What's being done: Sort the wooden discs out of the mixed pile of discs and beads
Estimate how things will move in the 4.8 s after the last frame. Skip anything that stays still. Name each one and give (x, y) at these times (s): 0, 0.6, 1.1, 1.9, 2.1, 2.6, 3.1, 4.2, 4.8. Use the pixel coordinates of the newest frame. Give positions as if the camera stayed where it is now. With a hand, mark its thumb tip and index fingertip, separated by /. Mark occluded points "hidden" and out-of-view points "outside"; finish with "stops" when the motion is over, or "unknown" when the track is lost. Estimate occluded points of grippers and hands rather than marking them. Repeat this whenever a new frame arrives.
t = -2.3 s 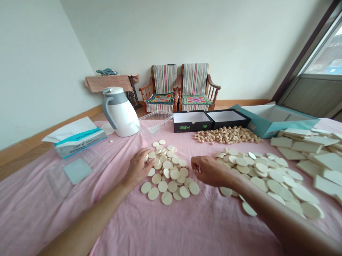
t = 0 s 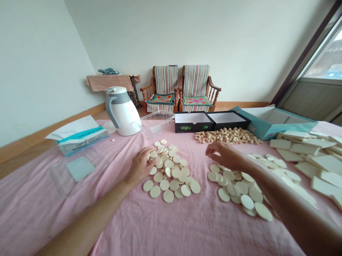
round wooden disc: (177, 159) (178, 159) (214, 170) hidden hidden hidden hidden hidden hidden
left hand: (155, 158)/(155, 151) (155, 156)/(154, 149) (155, 157)/(157, 153) (181, 169)/(183, 169) (192, 172)/(196, 168) (184, 169)/(187, 168) (195, 168)/(196, 167) (187, 191)/(187, 190) (171, 170)/(173, 169)
right hand: (211, 155)/(207, 157) (188, 166)/(182, 163) (215, 172)/(208, 169) (220, 167)/(216, 168) (222, 166)/(217, 167) (223, 165)/(218, 167) (222, 167)/(216, 168) (209, 192)/(200, 190) (208, 189)/(205, 194)

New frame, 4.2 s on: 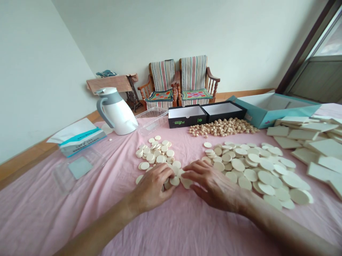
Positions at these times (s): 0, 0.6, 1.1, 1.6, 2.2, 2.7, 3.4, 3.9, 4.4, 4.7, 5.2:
round wooden disc: (186, 182) (189, 182) (200, 175) hidden hidden hidden hidden hidden hidden hidden hidden
round wooden disc: hidden hidden hidden (189, 171) (191, 166) (192, 162) stops
wooden bead: hidden hidden hidden hidden (167, 156) (192, 130) hidden hidden hidden hidden hidden
round wooden disc: hidden hidden hidden hidden hidden (172, 151) (183, 151) (204, 152) hidden hidden hidden
round wooden disc: hidden hidden hidden hidden hidden (177, 166) (177, 166) (177, 166) (188, 171) hidden hidden
round wooden disc: hidden hidden hidden (179, 175) (179, 175) (179, 175) (179, 175) (179, 175) (179, 175) (180, 176) (194, 184)
left hand: (174, 184)/(174, 182) (158, 165)/(161, 164) (155, 162)/(159, 162) (153, 161)/(156, 161) (152, 160)/(155, 159) (150, 158)/(152, 158) (149, 157)/(152, 157) (150, 157)/(152, 157) (149, 157)/(152, 157) (149, 157)/(152, 157) (153, 164)/(154, 166)
right hand: (194, 184)/(185, 182) (194, 181)/(192, 186) (194, 174)/(187, 174) (192, 177)/(185, 176) (173, 161)/(171, 164) (193, 133)/(191, 133) (183, 155)/(181, 153) (200, 160)/(192, 156) (191, 174)/(182, 173) (187, 179)/(179, 175) (188, 186)/(183, 185)

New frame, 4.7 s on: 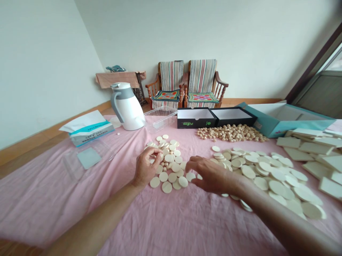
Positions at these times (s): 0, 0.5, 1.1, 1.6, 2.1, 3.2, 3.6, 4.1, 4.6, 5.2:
round wooden disc: (201, 163) (201, 163) (201, 163) (201, 163) (201, 163) (201, 163) (201, 163) (201, 163) (218, 154) hidden
round wooden disc: (190, 176) (204, 185) hidden hidden hidden hidden hidden hidden hidden hidden
round wooden disc: (183, 181) (183, 181) (211, 189) (211, 184) hidden hidden hidden hidden hidden hidden
wooden bead: hidden hidden (165, 169) (177, 157) (195, 129) hidden hidden hidden hidden hidden
left hand: (160, 154)/(163, 155) (163, 162)/(164, 164) (165, 170)/(166, 170) (178, 156)/(179, 157) (196, 130)/(196, 129) (196, 192)/(200, 168) (175, 181)/(182, 166) (171, 173)/(175, 160) (162, 156)/(166, 153) (152, 149)/(156, 149)
right hand: (197, 179)/(189, 175) (199, 187)/(193, 185) (209, 188)/(208, 194) (211, 172)/(207, 174) (212, 171)/(209, 177) (211, 175)/(207, 179) (211, 172)/(207, 175) (204, 165)/(199, 165) (223, 157)/(216, 153) (199, 158)/(194, 155)

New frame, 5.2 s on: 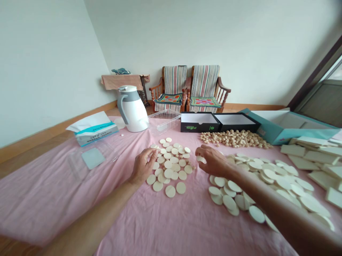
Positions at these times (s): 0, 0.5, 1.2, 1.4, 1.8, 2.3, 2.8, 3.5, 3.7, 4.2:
round wooden disc: hidden hidden hidden (150, 150) (149, 146) (221, 171) hidden hidden hidden hidden
left hand: (157, 151)/(160, 152) (153, 148)/(156, 147) (149, 149)/(152, 145) (152, 153)/(152, 144) (153, 149)/(151, 142) (223, 181)/(226, 168) (178, 151)/(179, 153) (196, 148)/(200, 145) (174, 140)/(178, 139) (210, 157)/(212, 155)
right hand: (203, 162)/(198, 159) (197, 155)/(191, 150) (231, 173)/(222, 165) (231, 167)/(225, 163) (240, 160)/(234, 160) (242, 162)/(236, 161) (241, 162)/(234, 161) (244, 160)/(238, 160) (243, 161)/(237, 161) (247, 159)/(241, 158)

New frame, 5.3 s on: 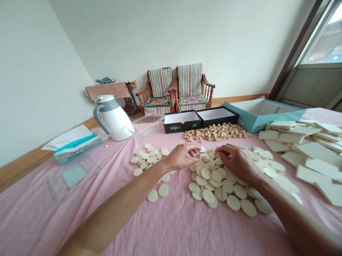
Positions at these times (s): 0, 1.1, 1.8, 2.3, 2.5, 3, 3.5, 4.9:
wooden bead: hidden hidden hidden hidden hidden hidden (176, 167) (183, 146)
left hand: (197, 158)/(201, 150) (192, 157)/(197, 150) (164, 153)/(165, 153) (199, 155)/(201, 147) (179, 153)/(182, 150) (175, 157)/(178, 155) (175, 159)/(181, 158) (178, 152)/(181, 151)
right hand: (222, 153)/(217, 154) (225, 150)/(220, 151) (215, 156)/(211, 156) (217, 155)/(214, 155) (218, 154)/(214, 155) (219, 153)/(216, 154) stops

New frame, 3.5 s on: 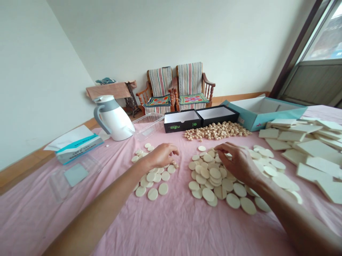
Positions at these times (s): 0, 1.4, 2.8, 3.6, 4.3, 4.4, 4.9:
wooden bead: (176, 166) (182, 145) hidden hidden hidden hidden hidden
round wooden disc: hidden hidden hidden hidden (180, 167) (190, 165) (192, 165)
left hand: (175, 158)/(181, 157) (178, 151)/(181, 150) (148, 162)/(152, 159) (173, 167)/(178, 158) (178, 171)/(181, 166) (188, 168)/(191, 163) (173, 173)/(177, 173)

